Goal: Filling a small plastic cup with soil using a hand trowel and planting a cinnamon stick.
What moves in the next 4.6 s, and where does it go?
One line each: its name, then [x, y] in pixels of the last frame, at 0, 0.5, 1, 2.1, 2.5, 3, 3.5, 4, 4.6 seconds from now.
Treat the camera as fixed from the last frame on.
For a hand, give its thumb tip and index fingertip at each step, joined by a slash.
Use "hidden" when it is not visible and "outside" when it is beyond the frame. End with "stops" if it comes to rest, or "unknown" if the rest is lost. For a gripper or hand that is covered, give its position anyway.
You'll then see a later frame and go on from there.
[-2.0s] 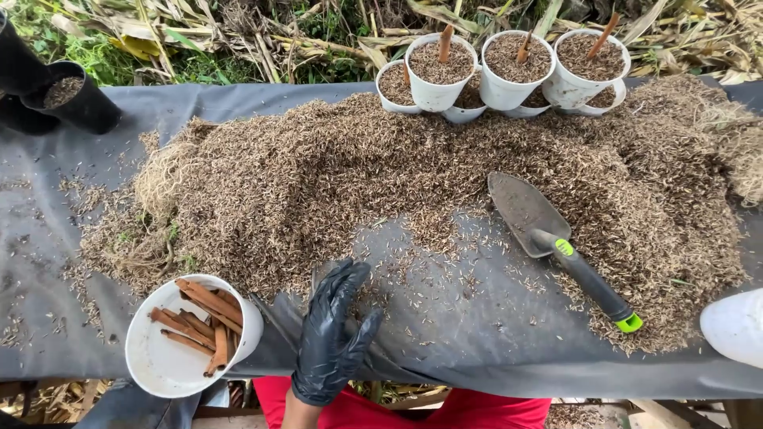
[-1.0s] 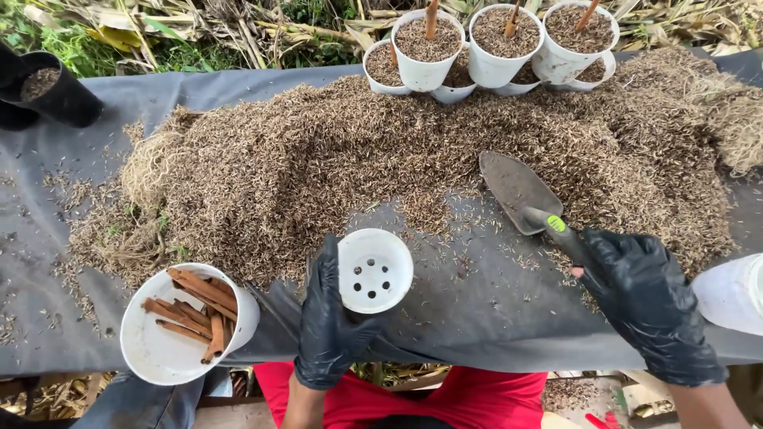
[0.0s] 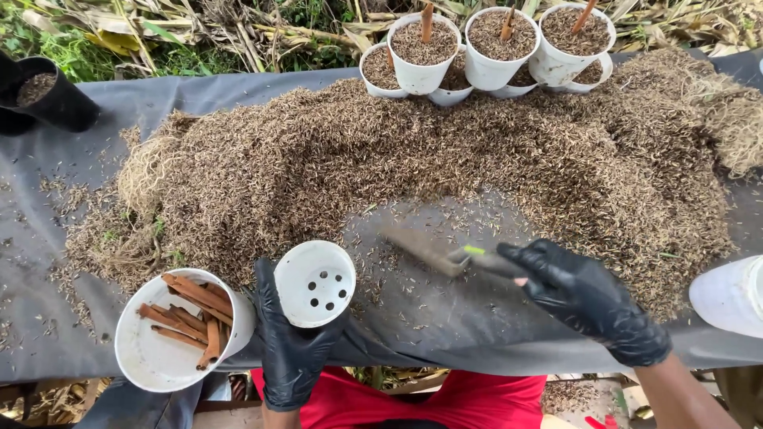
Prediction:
small white plastic cup with drainage holes: [314, 284] [336, 278] [340, 280] [340, 280] [339, 281] [340, 275] [358, 274] [379, 255] [350, 254]
gray hand trowel with green-tipped handle: [467, 255] [477, 213] [418, 224] [561, 217] [550, 212] [550, 206] [559, 208] [542, 225] [527, 242]
left hand: [344, 312]/[262, 266] [362, 310]/[279, 267] [361, 311]/[294, 267] [360, 312]/[295, 269] [362, 314]/[285, 270] [363, 307]/[283, 260] [377, 307]/[312, 255] [395, 286]/[341, 228] [380, 283]/[300, 229]
right hand: [527, 273]/[508, 244] [525, 239]/[509, 212] [467, 252]/[457, 218] [601, 252]/[615, 237] [585, 249]/[611, 233] [586, 236]/[586, 220] [591, 246]/[592, 210] [587, 264]/[585, 219] [573, 280]/[567, 238]

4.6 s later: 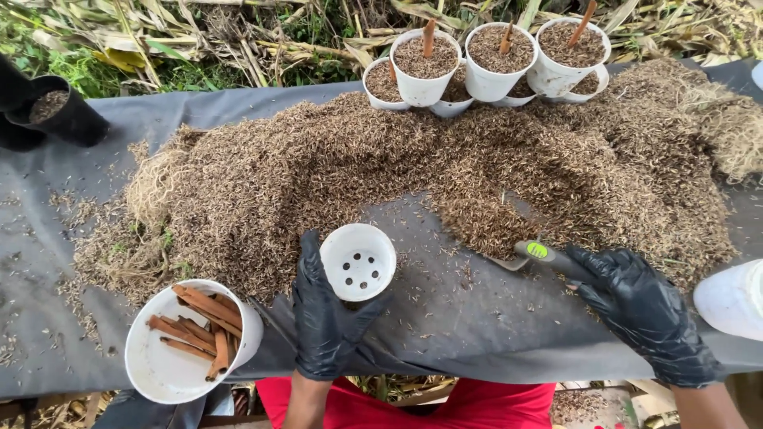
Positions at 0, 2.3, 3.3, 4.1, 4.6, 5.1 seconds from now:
small white plastic cup with drainage holes: [356, 262] [391, 261] [369, 259] [375, 257] stops
gray hand trowel with green-tipped handle: [531, 249] [456, 256] [388, 227] [587, 259] [532, 280] [477, 279]
left hand: [386, 291]/[307, 238] [416, 281]/[356, 235] [401, 279]/[328, 236] [397, 283]/[334, 237] [397, 283]/[338, 236] [399, 282]/[341, 236]
right hand: [577, 286]/[570, 244] [565, 242]/[501, 242] [430, 204]/[436, 145] [716, 283]/[734, 283] [610, 325]/[626, 309] [528, 323]/[528, 297]

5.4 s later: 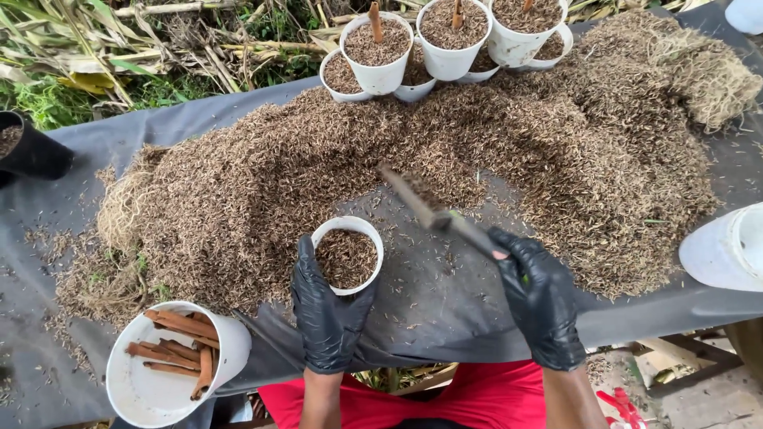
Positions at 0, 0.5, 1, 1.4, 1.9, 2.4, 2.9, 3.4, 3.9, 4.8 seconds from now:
small white plastic cup with drainage holes: [346, 256] [345, 256] [344, 258] [344, 258] [343, 259] [352, 254] [353, 260] [359, 264] [366, 274] [365, 278]
gray hand trowel with green-tipped handle: [447, 220] [529, 209] [530, 215] [536, 202] [541, 202] [518, 203] [505, 225] [466, 271] [456, 265] [459, 249]
left hand: [374, 276]/[303, 240] [373, 276]/[302, 241] [371, 278]/[302, 241] [369, 280]/[301, 242] [368, 282]/[301, 243] [382, 275]/[302, 237] [380, 284]/[306, 244] [387, 288]/[321, 244] [398, 298]/[323, 250] [391, 308]/[321, 256]
right hand: [506, 252]/[498, 231] [588, 253]/[582, 240] [572, 258]/[578, 232] [576, 247]/[582, 218] [580, 249]/[587, 224] [561, 246]/[570, 225] [553, 269]/[567, 244] [538, 298]/[540, 266] [540, 273]/[550, 228] [529, 240]/[529, 209]

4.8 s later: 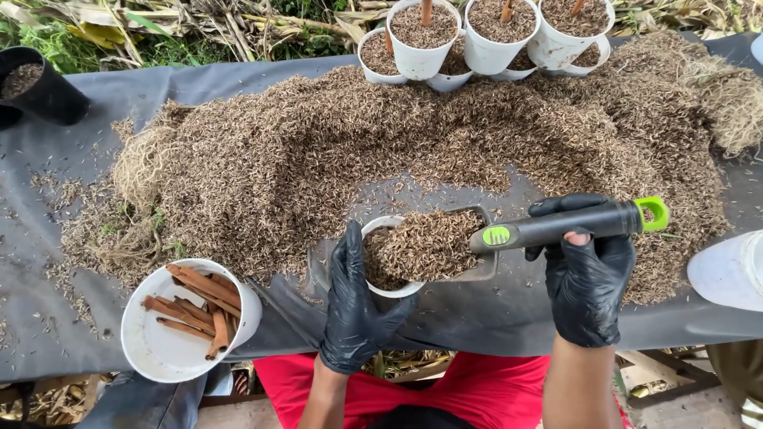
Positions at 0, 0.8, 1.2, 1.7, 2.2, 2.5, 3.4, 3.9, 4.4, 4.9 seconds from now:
small white plastic cup with drainage holes: [392, 256] [398, 261] [401, 256] [399, 255] [400, 255] [401, 253] [411, 252] stops
gray hand trowel with green-tipped handle: [495, 236] [490, 231] [493, 230] [485, 219] [495, 221] [493, 220] [508, 210] [507, 204] [500, 194] [522, 192]
left hand: [412, 290]/[353, 229] [418, 294]/[360, 228] [418, 292]/[363, 230] [411, 292]/[358, 229] [405, 292]/[367, 219] [419, 288]/[370, 221] [426, 285]/[373, 225] [429, 282]/[374, 223] stops
right hand: [572, 232]/[569, 204] [562, 220]/[559, 194] [567, 214]/[561, 190] [553, 206]/[547, 181] [567, 209]/[565, 178] [564, 212]/[563, 179] [583, 188]/[582, 155] [568, 181]/[575, 145] [553, 168]/[544, 142] [596, 170]/[606, 128]

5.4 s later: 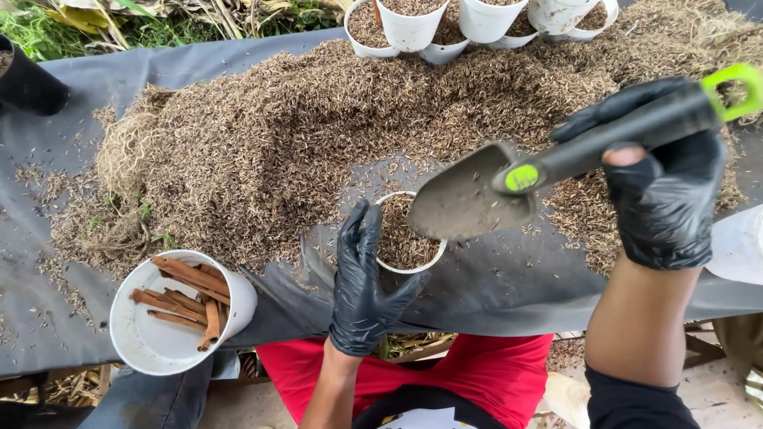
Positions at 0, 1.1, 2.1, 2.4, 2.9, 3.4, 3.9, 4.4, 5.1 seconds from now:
gray hand trowel with green-tipped handle: [522, 178] [514, 187] [522, 186] [493, 186] [490, 189] [494, 188] [522, 194] [602, 202] [546, 227]
left hand: [424, 267]/[373, 212] [406, 274]/[394, 240] [375, 253]/[362, 217] [373, 240]/[359, 209] [362, 235]/[358, 211] [362, 220]/[360, 208] [331, 226]/[338, 215] [319, 228]/[319, 213] [325, 229]/[331, 220]
right hand: [609, 151]/[623, 107] [608, 150]/[610, 118] [615, 164]/[607, 137] [575, 167]/[573, 140] [568, 174]/[565, 147] [570, 175]/[567, 149] [609, 192]/[610, 166] [699, 232]/[708, 209] [620, 271]/[630, 244]

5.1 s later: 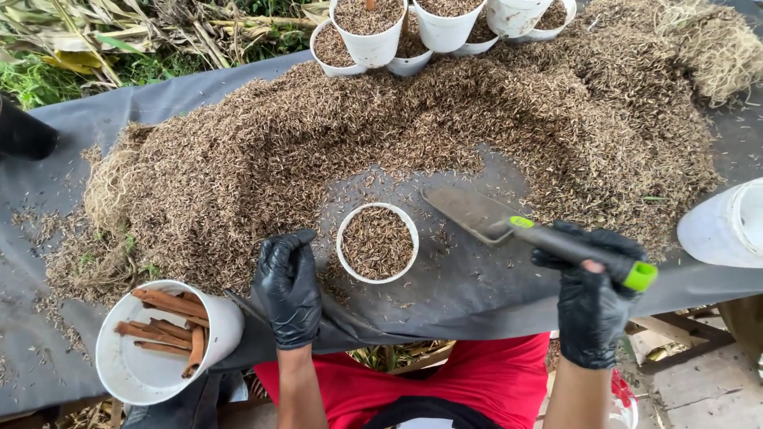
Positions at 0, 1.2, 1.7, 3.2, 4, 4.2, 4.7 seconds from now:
gray hand trowel with green-tipped handle: [517, 225] [485, 188] [539, 196] [540, 189] [527, 239] [501, 264] [478, 267]
left hand: [303, 245]/[307, 235] [300, 256]/[295, 238] [356, 272]/[334, 230] [383, 296]/[377, 252] [376, 295]/[358, 253] [379, 290]/[347, 244] [380, 280]/[344, 236]
right hand: [591, 262]/[600, 235] [529, 237]/[546, 225] [561, 253]/[591, 243] [586, 249]/[609, 227] [602, 310]/[631, 282] [588, 333]/[614, 304] [570, 341]/[576, 304]

